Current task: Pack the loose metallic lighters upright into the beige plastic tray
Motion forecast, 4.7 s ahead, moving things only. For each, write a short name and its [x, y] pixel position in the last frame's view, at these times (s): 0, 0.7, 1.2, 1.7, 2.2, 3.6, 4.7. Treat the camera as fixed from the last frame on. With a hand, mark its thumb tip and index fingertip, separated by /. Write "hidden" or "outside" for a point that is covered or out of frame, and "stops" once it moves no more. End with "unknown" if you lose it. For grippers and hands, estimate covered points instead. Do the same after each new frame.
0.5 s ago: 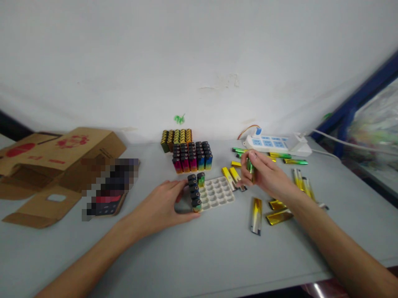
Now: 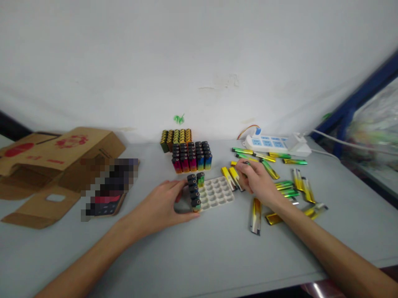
green and gold lighter: [246, 167] [225, 165] [208, 179] [201, 183] stops
green and gold lighter: [247, 157] [247, 157] [247, 157] [247, 157] hidden [240, 162] [210, 183]
right hand: [235, 163]/[241, 175] [225, 171]/[222, 163] [212, 181]/[210, 175] [205, 187]/[199, 183] [228, 163]/[223, 160] [226, 156]/[241, 173] [211, 186]/[209, 180]

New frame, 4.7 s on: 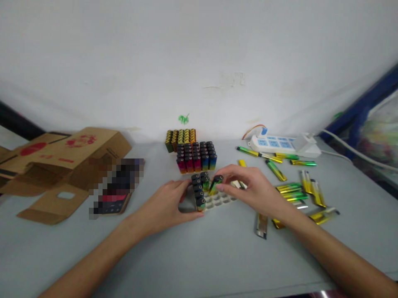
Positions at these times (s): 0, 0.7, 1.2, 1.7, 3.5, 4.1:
green and gold lighter: [215, 184] [211, 193] [208, 190] [207, 186] stops
green and gold lighter: [276, 171] [276, 171] [276, 171] hidden [242, 159] [215, 190]
right hand: [216, 186]/[214, 181] [213, 197]/[208, 190] [211, 193]/[208, 187] [249, 164]/[254, 166] [235, 158]/[233, 159] [214, 195]/[217, 185]

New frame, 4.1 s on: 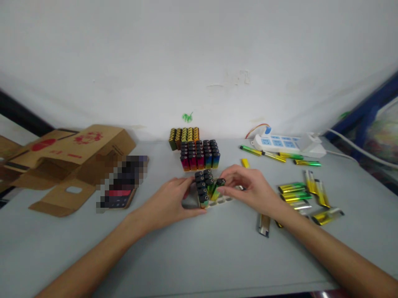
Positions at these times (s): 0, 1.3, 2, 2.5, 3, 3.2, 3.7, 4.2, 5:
green and gold lighter: [251, 150] [254, 157] [257, 160] [251, 167] [228, 179] [224, 192] [218, 197] [213, 197] [213, 198]
green and gold lighter: [291, 156] [291, 156] [291, 156] [291, 156] [291, 156] [291, 156] [291, 156] [291, 156] [283, 157]
right hand: [217, 192]/[220, 183] [256, 159]/[252, 157] [241, 155]/[258, 171] [237, 164]/[251, 178] [225, 180]/[223, 176] [218, 197]/[219, 189] [218, 205]/[217, 198] [212, 209]/[222, 198] [286, 161]/[280, 158]

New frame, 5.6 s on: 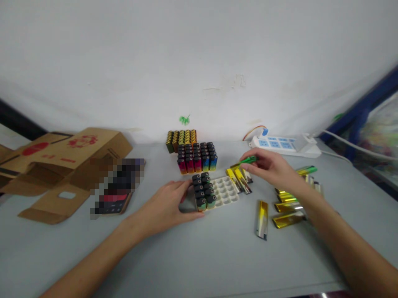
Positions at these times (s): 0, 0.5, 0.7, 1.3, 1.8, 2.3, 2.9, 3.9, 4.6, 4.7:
green and gold lighter: [244, 162] [237, 165] [238, 164] [242, 172] [241, 168] [244, 168] [237, 163] [220, 175] [215, 177] [215, 177]
right hand: [241, 166]/[242, 163] [231, 166]/[226, 166] [232, 162]/[228, 166] [233, 161]/[239, 175] [229, 165]/[236, 178] [232, 168]/[243, 182] [228, 166]/[228, 168] [224, 176]/[220, 171] [234, 167]/[228, 160] [261, 154]/[259, 156]

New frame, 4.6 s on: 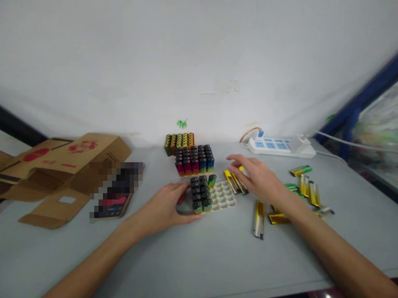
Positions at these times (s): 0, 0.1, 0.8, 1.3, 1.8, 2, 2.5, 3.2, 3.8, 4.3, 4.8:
green and gold lighter: [301, 171] [301, 171] [300, 164] [268, 150] [248, 165] [247, 166] [228, 170] [216, 183] stops
green and gold lighter: [290, 188] [290, 188] [290, 188] [290, 188] [290, 188] [290, 188] [290, 188] [290, 188] [290, 188] [290, 188] [281, 183]
right hand: [231, 168]/[225, 162] [256, 155]/[255, 157] [290, 164]/[297, 165] [262, 148]/[264, 156] [237, 163]/[253, 175] [237, 166]/[250, 176] [225, 173]/[222, 171] [219, 185]/[218, 179] [234, 167]/[233, 164] [276, 150]/[277, 151] [286, 189]/[284, 184]

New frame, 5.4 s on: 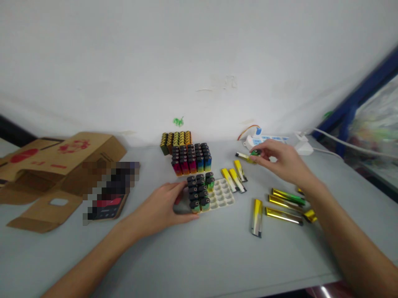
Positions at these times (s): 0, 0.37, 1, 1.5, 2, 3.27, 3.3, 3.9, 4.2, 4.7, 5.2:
green and gold lighter: [254, 155] [243, 161] [247, 164] [242, 163] [219, 182] [211, 188] stops
green and gold lighter: [289, 196] [289, 196] [289, 196] [289, 196] [289, 196] [289, 196] [289, 196] [285, 191] [268, 165] [243, 157] [242, 165]
right hand: [250, 158]/[251, 155] [240, 153]/[239, 155] [242, 154]/[248, 172] [243, 147]/[229, 161] [220, 183]/[219, 177] [237, 170]/[239, 165] [244, 164]/[246, 164] [289, 197]/[292, 197] [268, 170]/[265, 164] [239, 145]/[238, 150] [229, 161]/[244, 177]

